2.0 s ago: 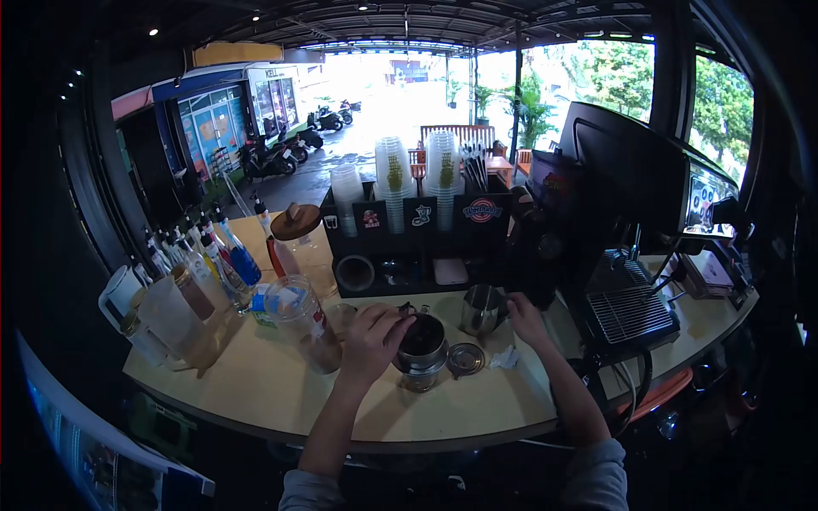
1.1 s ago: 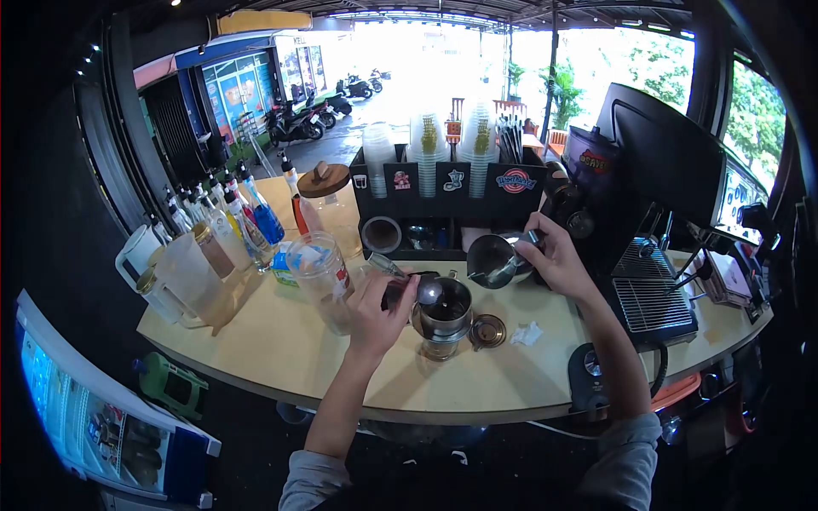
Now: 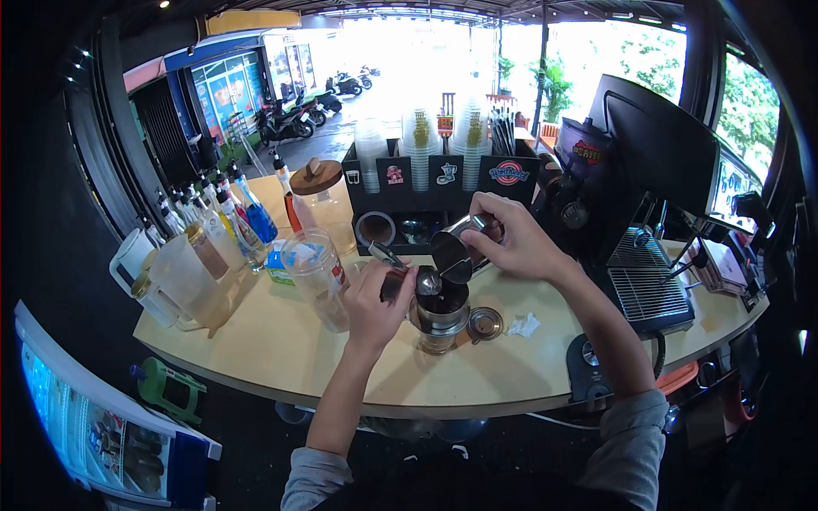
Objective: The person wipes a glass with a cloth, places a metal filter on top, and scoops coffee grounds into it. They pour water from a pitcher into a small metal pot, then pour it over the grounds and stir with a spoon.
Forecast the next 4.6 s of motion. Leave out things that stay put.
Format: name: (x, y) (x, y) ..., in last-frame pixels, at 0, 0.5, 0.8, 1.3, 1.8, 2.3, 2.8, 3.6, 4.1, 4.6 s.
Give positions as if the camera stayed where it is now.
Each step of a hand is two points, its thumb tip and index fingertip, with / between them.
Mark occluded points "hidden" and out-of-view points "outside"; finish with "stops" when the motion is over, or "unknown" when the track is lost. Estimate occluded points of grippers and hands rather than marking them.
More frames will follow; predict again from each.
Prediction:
small steel pitcher: (461, 248) (453, 247) (450, 245) (462, 241) (482, 246) (470, 250) (478, 256) (511, 308) (464, 375) (310, 371)
metal spoon: (406, 268) (405, 264) (407, 266) (403, 264) (410, 264) (420, 275) (422, 292) (413, 330) stops
left hand: (412, 267)/(402, 268) (413, 265)/(404, 264) (409, 264)/(404, 257) (407, 264)/(403, 257) (416, 266)/(410, 264) (426, 277)/(419, 274) (422, 303)/(428, 291) (415, 335)/(411, 297) (389, 390)/(378, 353) (255, 374)/(238, 345)
right hand: (466, 232)/(484, 222) (454, 232)/(470, 223) (450, 230)/(466, 221) (466, 227)/(479, 216) (483, 231)/(497, 222) (474, 236)/(488, 226) (489, 231)/(504, 230) (547, 284)/(554, 296) (498, 351)/(510, 360) (327, 346)/(336, 355)

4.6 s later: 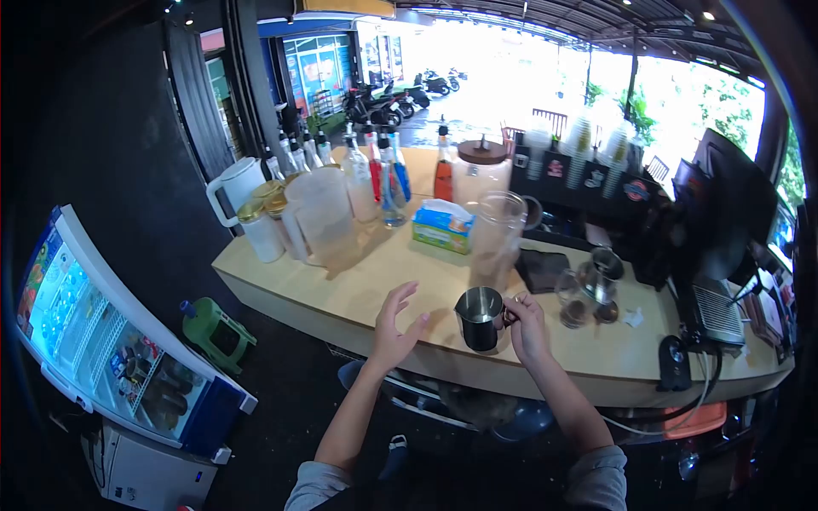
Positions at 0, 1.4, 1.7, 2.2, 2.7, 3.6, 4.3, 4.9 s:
small steel pitcher: (481, 318) (410, 269) (416, 269) stops
large translucent plastic pitcher: (322, 217) (340, 221) (347, 221) (364, 227) stops
left hand: (426, 312)/(414, 280) (304, 191)/(313, 183) (324, 188)/(329, 174) (366, 201)/(362, 179) (365, 206)/(357, 183) stops
right hand: (506, 295)/(514, 305) (435, 253)/(440, 262) (439, 255)/(442, 262) (444, 254)/(448, 262) stops

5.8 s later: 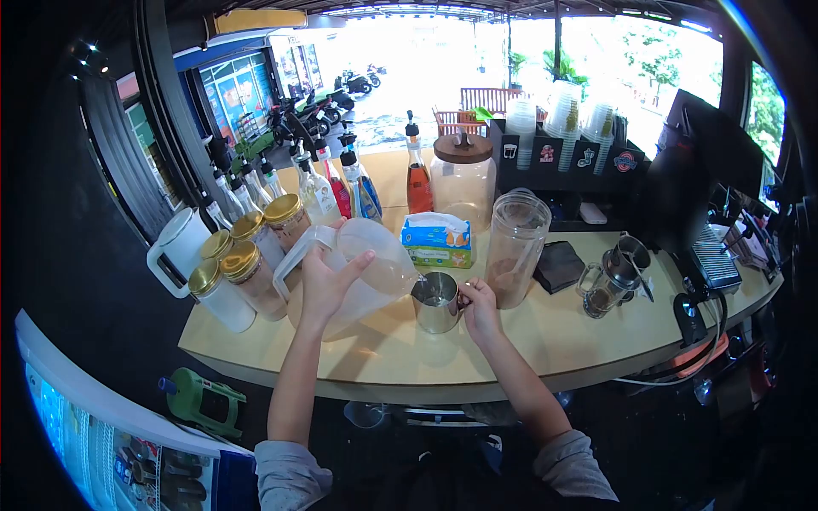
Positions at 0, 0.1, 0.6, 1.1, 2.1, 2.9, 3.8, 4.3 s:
small steel pitcher: (436, 303) (436, 302) (436, 300) (429, 299) (518, 312) (682, 299) (676, 219) (677, 218)
metal spoon: (642, 281) (642, 281) (642, 281) (642, 281) (642, 281) (637, 274) (633, 242) (636, 235)
large translucent plastic pitcher: (357, 275) (357, 272) (353, 258) (345, 259) stops
left hand: (371, 251)/(345, 219) (368, 246)/(343, 215) (330, 221)/(317, 201) (293, 228)/(299, 215) (469, 304)/(461, 288) (636, 286)/(649, 266) (638, 238)/(639, 234) (638, 235)/(642, 225)
right hand: (459, 279)/(467, 286) (459, 279)/(468, 285) (460, 279)/(468, 283) (456, 276)/(462, 283) (545, 289)/(546, 293) (695, 283)/(698, 291) (675, 204)/(682, 210) (674, 201)/(682, 207)

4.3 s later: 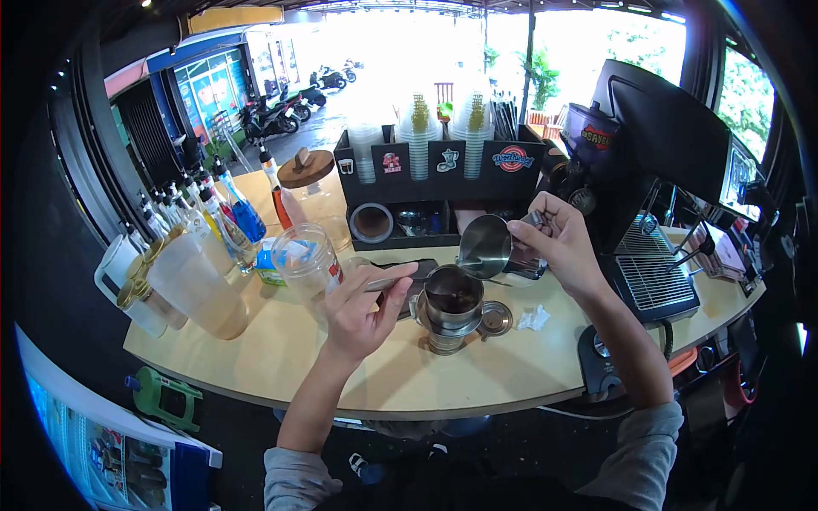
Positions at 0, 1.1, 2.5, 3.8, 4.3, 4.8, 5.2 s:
small steel pitcher: (496, 248) (489, 246) (507, 243) (518, 279) stops
metal spoon: (401, 278) (409, 276) (410, 283) (473, 307) (468, 309) (466, 310) (461, 302)
left hand: (408, 277)/(410, 263) (404, 270)/(405, 247) (415, 279)/(417, 259) (457, 320)/(427, 282) (466, 321)/(436, 270) stops
right hand: (512, 218)/(533, 225) (499, 218)/(525, 222) (522, 216)/(538, 223) (483, 316)/(474, 296) (484, 316)/(470, 296) (477, 327)/(469, 311) (476, 323)/(470, 308)

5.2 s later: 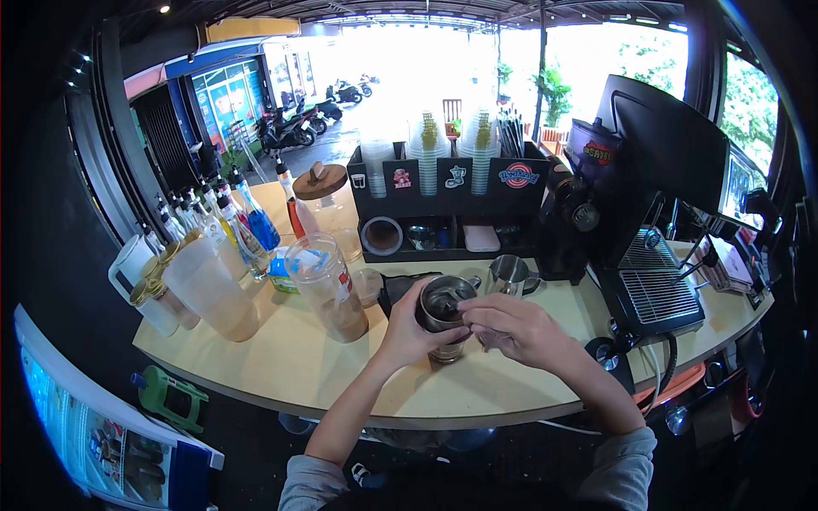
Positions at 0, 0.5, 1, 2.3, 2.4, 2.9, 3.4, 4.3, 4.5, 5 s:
metal spoon: (460, 309) (467, 307) (489, 284) (476, 272) (479, 265) (479, 257) (540, 263) (499, 367) stops
metal coffee filter cup: (447, 305) (447, 292) (452, 290) (451, 295) (454, 297) (451, 294) (442, 289) (445, 291) stops
left hand: (464, 329)/(444, 279) (465, 318)/(443, 262) (460, 320)/(448, 254) (458, 322)/(450, 256) (459, 327)/(454, 260) (460, 322)/(450, 256) (454, 313)/(437, 254) (460, 315)/(438, 260) stops
right hand: (474, 329)/(469, 315) (480, 331)/(476, 317) (511, 285)/(496, 277) (490, 250)/(480, 258) (485, 248)/(480, 255) (482, 239)/(475, 248) (578, 243)/(568, 242) (507, 383)/(500, 376) (522, 335)/(516, 325) (529, 275)/(529, 283)

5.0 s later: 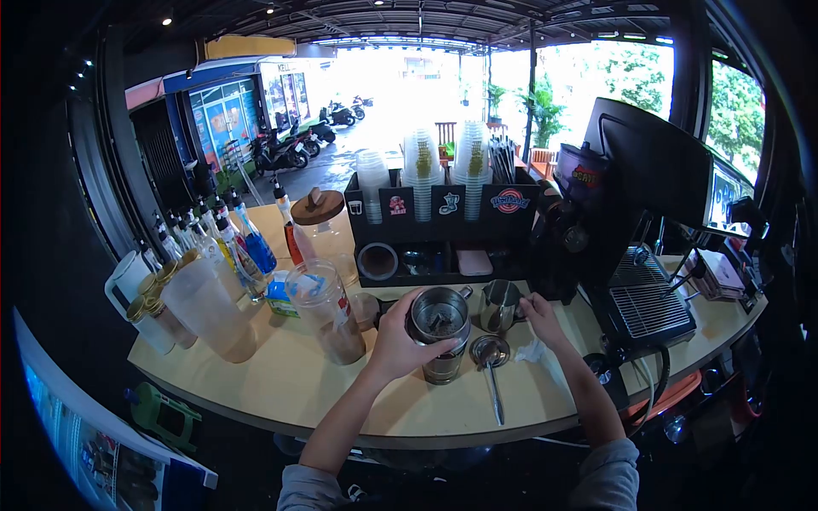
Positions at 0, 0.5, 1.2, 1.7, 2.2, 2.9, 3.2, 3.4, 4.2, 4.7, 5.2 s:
small steel pitcher: (500, 307) (508, 288) (485, 276) (470, 277) (476, 274) (478, 286) (485, 283) (487, 280) (500, 279) (512, 305) (508, 314)
right hand: (522, 296)/(521, 304) (536, 267)/(541, 278) (503, 243)/(520, 247) (485, 249)/(507, 250) (489, 244)/(508, 245) (488, 253)/(509, 253) (497, 251)/(515, 250) (498, 249)/(517, 248) (514, 242)/(526, 250) (530, 282)/(538, 289) (528, 295)/(535, 302)

